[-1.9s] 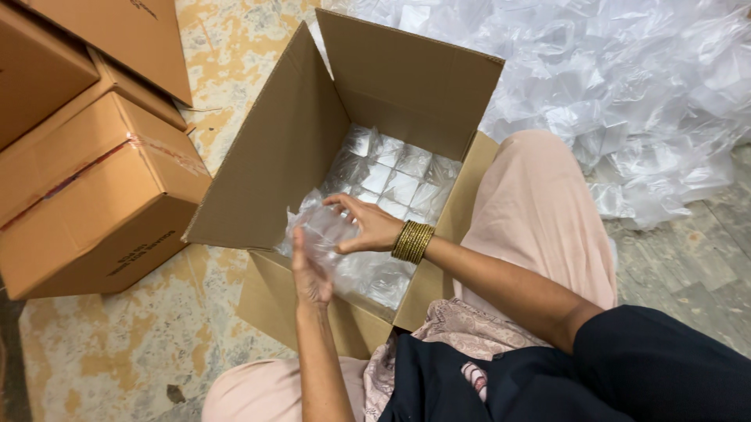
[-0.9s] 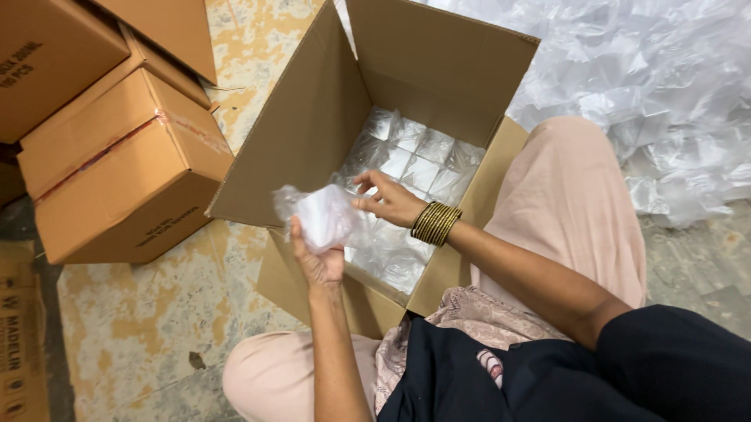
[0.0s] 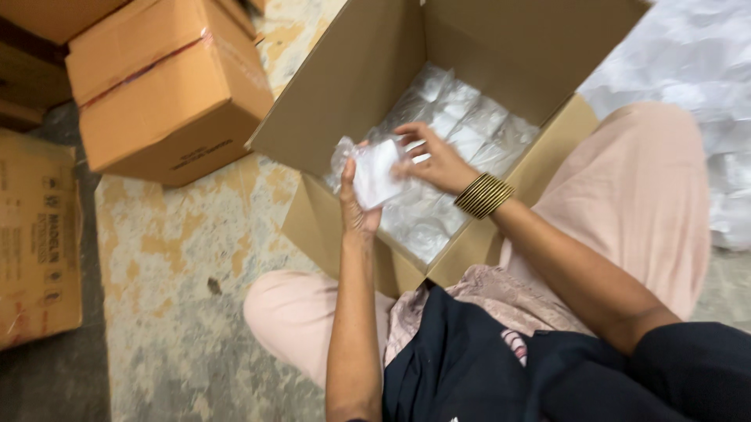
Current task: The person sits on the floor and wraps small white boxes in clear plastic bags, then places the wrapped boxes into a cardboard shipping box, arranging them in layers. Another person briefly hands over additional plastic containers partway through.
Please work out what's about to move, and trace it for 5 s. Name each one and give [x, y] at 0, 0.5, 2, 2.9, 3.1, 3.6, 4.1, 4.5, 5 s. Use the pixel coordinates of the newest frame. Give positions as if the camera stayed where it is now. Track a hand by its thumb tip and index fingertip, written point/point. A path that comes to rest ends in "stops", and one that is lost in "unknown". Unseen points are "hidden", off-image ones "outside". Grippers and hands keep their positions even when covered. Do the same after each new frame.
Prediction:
small box in clear plastic bag: [375, 172] [435, 180] hidden hidden hidden hidden hidden hidden hidden
small box in clear plastic bag: hidden hidden [591, 190] [391, 160] [395, 153] hidden hidden hidden hidden
small box in clear plastic bag: hidden hidden hidden [690, 114] [686, 131] [601, 115] [387, 159] [417, 162] hidden
small box in clear plastic bag: hidden hidden hidden hidden hidden hidden [718, 208] [711, 204] [509, 102]
left hand: [349, 162]/[364, 146] [358, 157]/[349, 155] [412, 130]/[415, 114] [388, 152]/[361, 160] [411, 169]/[389, 168] [478, 172]/[428, 78] [363, 145]/[375, 134] [389, 131]/[349, 127] [510, 88]/[474, 63]
right hand: [398, 175]/[400, 139] [448, 206]/[428, 162] [570, 199]/[595, 163] [625, 121]/[696, 59] [622, 146]/[697, 77] [583, 182]/[560, 165] [677, 170]/[748, 138] [716, 199]/outside [649, 137]/[640, 121]

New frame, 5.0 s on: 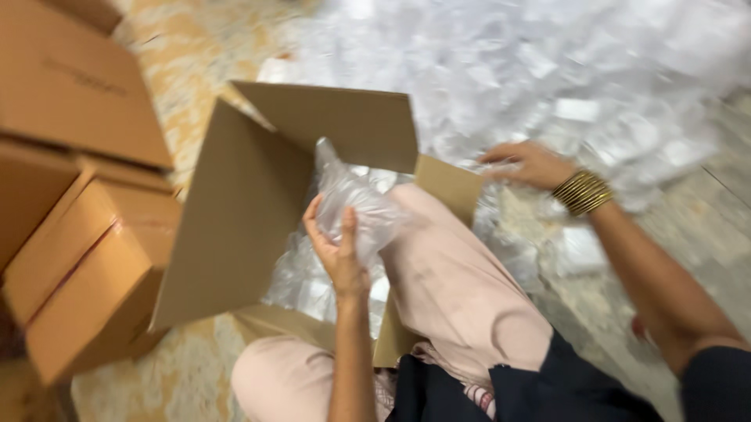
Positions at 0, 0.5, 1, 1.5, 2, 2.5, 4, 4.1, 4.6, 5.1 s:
small box in clear plastic bag: [358, 213] [332, 252] [340, 257] [340, 257] hidden hidden hidden hidden hidden hidden
small box in clear plastic bag: hidden [573, 191] [531, 217] [510, 202] [390, 253] [340, 262] stops
small box in clear plastic bag: hidden hidden hidden hidden [525, 277] [536, 236] [297, 267] [301, 271] [304, 311] hidden
small box in clear plastic bag: hidden hidden hidden hidden [600, 256] [600, 256] [584, 215] [575, 216] [531, 159] [261, 305]
left hand: [349, 208]/[322, 195] [299, 250]/[290, 258] [306, 244]/[291, 244] [279, 259]/[238, 265] [367, 276]/[334, 227] [323, 297]/[303, 270] [275, 270]/[268, 258] [280, 270]/[271, 259] [278, 299]/[253, 283] [277, 280]/[295, 255]
right hand: [491, 176]/[484, 162] [570, 151]/[616, 96] [502, 229]/[530, 187] [506, 209]/[510, 179] [398, 274]/[382, 239] [501, 250]/[507, 219] [555, 221]/[579, 187] [547, 224]/[569, 189] [517, 174]/[558, 144] [290, 335]/[261, 290]

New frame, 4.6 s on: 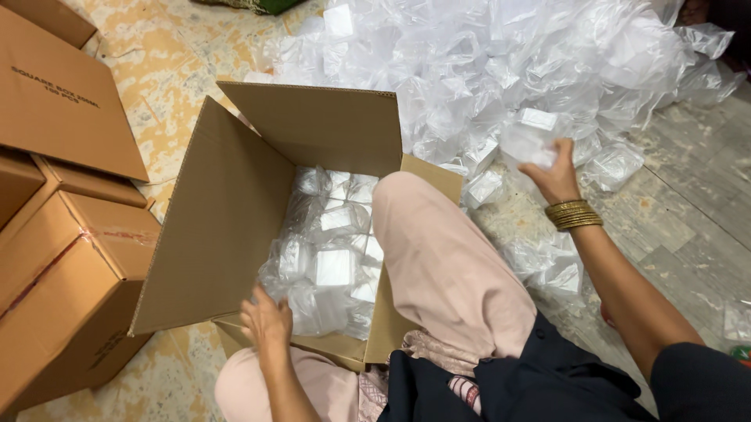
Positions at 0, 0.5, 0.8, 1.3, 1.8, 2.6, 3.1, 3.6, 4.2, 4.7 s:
small box in clear plastic bag: [530, 143] [286, 281] [273, 308] [284, 311] [278, 316] [285, 296] [271, 323] [267, 313] [276, 225] [263, 219]
left hand: [283, 295]/[256, 280] [285, 272]/[302, 248] [278, 292]/[278, 260] [286, 286]/[300, 268] [289, 301]/[275, 274] [288, 295]/[272, 272] [269, 309]/[261, 285] [263, 306]/[263, 276] [258, 295]/[253, 277] [282, 281]/[282, 255]
right hand: [514, 162]/[549, 134] [314, 312]/[288, 263] [311, 299]/[304, 266] [307, 322]/[285, 289] [316, 301]/[302, 253] [310, 298]/[292, 249] [292, 315]/[269, 277] [290, 308]/[268, 267] [309, 185]/[309, 167] [299, 197]/[300, 175]

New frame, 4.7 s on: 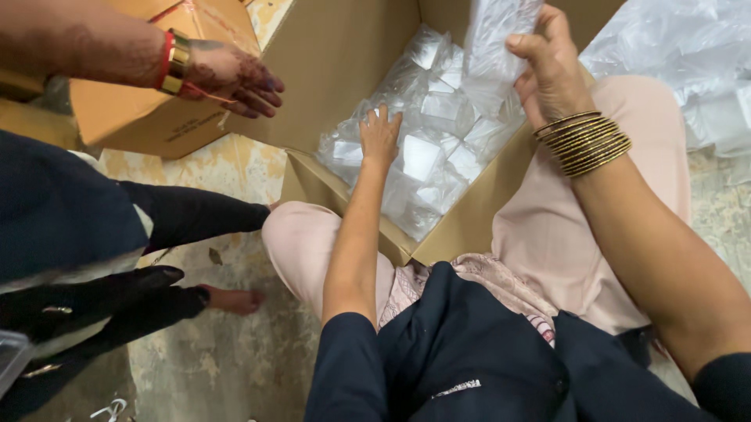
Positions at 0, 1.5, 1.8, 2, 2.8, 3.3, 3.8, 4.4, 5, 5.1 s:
small box in clear plastic bag: [501, 41] [451, 55] [415, 120] [402, 109] [413, 108] [408, 119] [388, 120] [492, 127] hidden hidden
left hand: [389, 139]/[401, 111] [301, 94]/[279, 62] [388, 119]/[409, 97] [409, 124]/[393, 84] [410, 113]/[401, 80] [390, 112]/[409, 90] [379, 121]/[389, 96] [337, 147]/[292, 146] [333, 149]/[299, 145] [332, 151]/[300, 146]
right hand: [515, 39]/[521, 10] [452, 94]/outside [439, 167]/[425, 62] [424, 155]/[419, 76] [430, 131]/[421, 69] [429, 144]/[416, 82] [408, 131]/[410, 69] [474, 141]/[487, 121] [378, 103]/[344, 97] [383, 113]/[362, 92]

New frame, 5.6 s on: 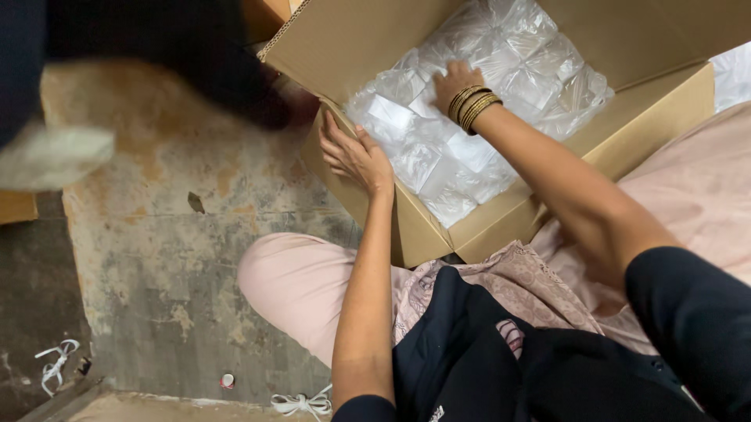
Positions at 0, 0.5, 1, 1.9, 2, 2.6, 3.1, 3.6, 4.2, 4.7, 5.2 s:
small box in clear plastic bag: [444, 87] [422, 41] [429, 72] [438, 51] [438, 51] [438, 51] hidden hidden hidden hidden hidden
right hand: [421, 102]/[434, 67] [424, 26]/outside [405, 88]/[422, 64] [446, 91]/[459, 23] [459, 157]/[462, 76] [439, 112]/[463, 32] [430, 176]/[411, 145] [498, 85]/[515, 64] [492, 119]/[511, 102] [481, 131]/[500, 113] [495, 149]/[511, 121]

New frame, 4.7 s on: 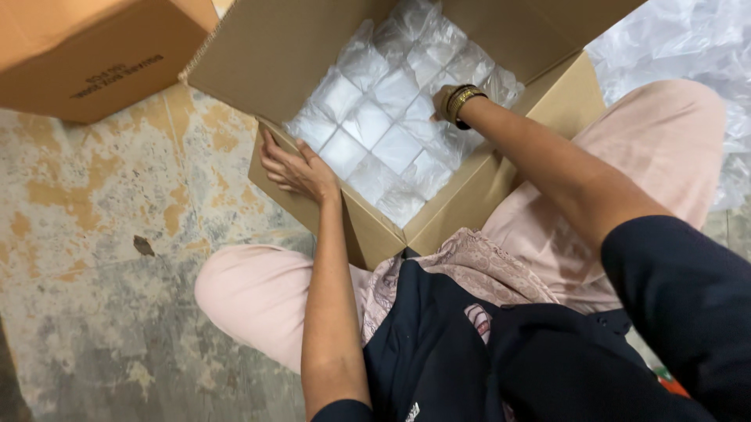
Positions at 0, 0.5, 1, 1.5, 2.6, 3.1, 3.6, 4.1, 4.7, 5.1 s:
small box in clear plastic bag: hidden hidden [585, 154] [567, 160] [494, 177] [343, 111] [313, 112] [294, 113] [348, 115] [405, 90]
small box in clear plastic bag: hidden hidden hidden [648, 253] [648, 253] [598, 237] [649, 56] [411, 48] [435, 63] [435, 63]
left hand: [300, 136]/[264, 133] [295, 140]/[259, 134] [319, 96]/[282, 78] [377, 84]/[375, 67] [506, 197]/[502, 117] [334, 102]/[329, 61] unknown
right hand: [422, 126]/[437, 108] [438, 141]/[448, 114] [565, 161]/[588, 132] [552, 172]/[584, 142] [471, 211]/[526, 157] [565, 221]/[614, 212] [618, 76]/[672, 13] [406, 83]/[400, 29] [362, 140]/[344, 76] [377, 91]/[396, 55]

